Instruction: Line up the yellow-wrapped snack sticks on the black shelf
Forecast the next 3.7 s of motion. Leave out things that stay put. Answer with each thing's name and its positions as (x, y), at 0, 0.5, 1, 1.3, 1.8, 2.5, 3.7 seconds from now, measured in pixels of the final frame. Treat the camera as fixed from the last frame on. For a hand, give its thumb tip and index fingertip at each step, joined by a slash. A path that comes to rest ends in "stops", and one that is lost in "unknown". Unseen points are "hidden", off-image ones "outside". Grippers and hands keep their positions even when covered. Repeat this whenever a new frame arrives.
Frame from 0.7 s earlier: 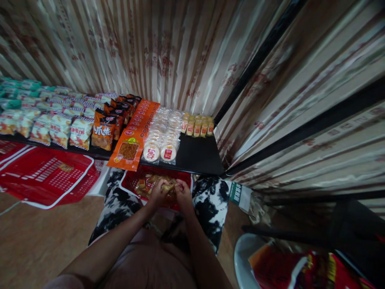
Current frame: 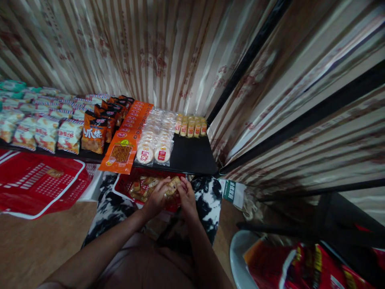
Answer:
yellow-wrapped snack stick: (173, 186) (178, 182) (184, 177) (188, 173) (187, 170) (189, 160) (202, 143)
left hand: (167, 193)/(174, 189) (170, 189)/(176, 186) (180, 184)/(180, 178) (186, 180)/(181, 175) (188, 177)/(182, 175) (190, 167)/(184, 165) (196, 153)/(198, 146)
right hand: (178, 183)/(180, 178) (186, 178)/(185, 174) (193, 173)/(192, 170) (196, 170)/(194, 166) (193, 163)/(191, 161) (192, 164)/(190, 160) (202, 148)/(202, 145)

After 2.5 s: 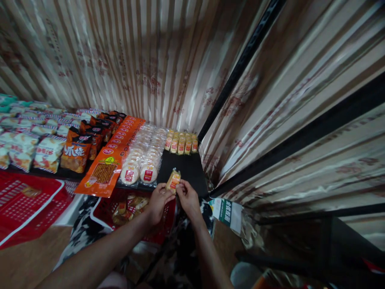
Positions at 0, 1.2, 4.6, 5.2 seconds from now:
yellow-wrapped snack stick: (174, 181) (189, 161) (196, 147) (192, 149)
left hand: (175, 190)/(169, 187) (185, 172)/(187, 164) (203, 157)/(206, 150) (189, 165)/(192, 162)
right hand: (178, 186)/(177, 181) (191, 166)/(191, 162) unknown

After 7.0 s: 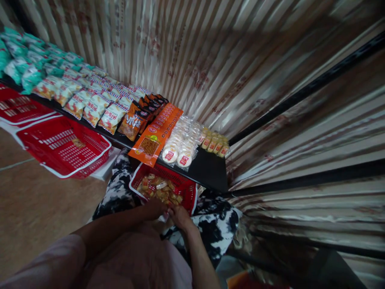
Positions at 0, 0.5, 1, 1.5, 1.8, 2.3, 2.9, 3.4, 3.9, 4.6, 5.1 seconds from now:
red plastic basket of snack sticks: (164, 191) (163, 191) (161, 188) (162, 189) (163, 190) (163, 191) (164, 191) (165, 191) (168, 189) (172, 190) (172, 190)
right hand: (170, 210)/(168, 213) (169, 212)/(167, 214) (165, 207)/(163, 209) (167, 206)/(165, 209) (164, 212)/(162, 209) (166, 213)/(166, 210) (167, 213)/(166, 209) (167, 215)/(166, 213) (172, 202)/(167, 202) (176, 186)/(172, 183) (176, 186)/(173, 185)

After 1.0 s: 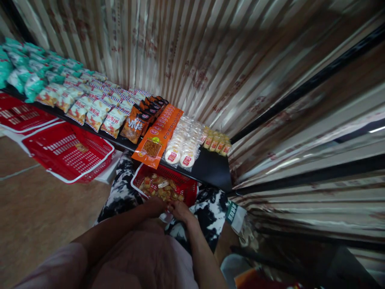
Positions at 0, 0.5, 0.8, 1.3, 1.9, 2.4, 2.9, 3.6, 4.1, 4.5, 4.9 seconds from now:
red plastic basket of snack sticks: (164, 189) (166, 190) (166, 191) (167, 192) (168, 192) (168, 192) (172, 190) (175, 191) stops
left hand: (164, 211)/(163, 211) (166, 211)/(165, 210) (168, 213)/(168, 209) (172, 214)/(171, 211) (173, 215)/(171, 212) (173, 217)/(170, 214) (170, 218)/(175, 215) unknown
right hand: (170, 208)/(168, 210) (171, 207)/(170, 210) (169, 213)/(167, 210) (171, 214)/(171, 210) (172, 214)/(171, 210) (171, 216)/(171, 213) (176, 202)/(172, 202) (179, 187)/(175, 184) (179, 187)/(176, 186) (178, 187)/(175, 183) (182, 192)/(180, 185)

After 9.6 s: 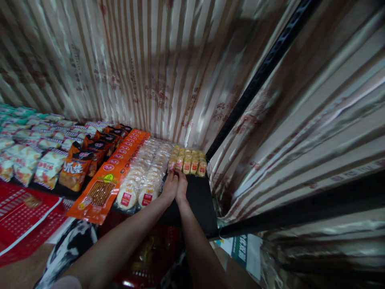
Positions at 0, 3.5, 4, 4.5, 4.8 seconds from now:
right hand: (177, 177)/(174, 171) (134, 245)/(136, 244) (139, 250)/(137, 249) (143, 245)/(140, 246) (153, 236)/(148, 239)

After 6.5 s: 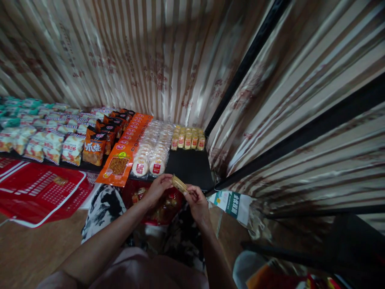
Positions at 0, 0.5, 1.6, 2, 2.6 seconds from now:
yellow-wrapped snack stick: (179, 185) (182, 182) (186, 169) (185, 157) (183, 147)
left hand: (174, 182)/(173, 178) (178, 178)/(176, 173) (182, 176)/(183, 171) (185, 164)/(186, 159) (184, 155)/(186, 152)
right hand: (185, 192)/(187, 192) (188, 191)/(185, 192) (186, 176)/(188, 171) (186, 164)/(188, 159) (184, 155)/(185, 150)

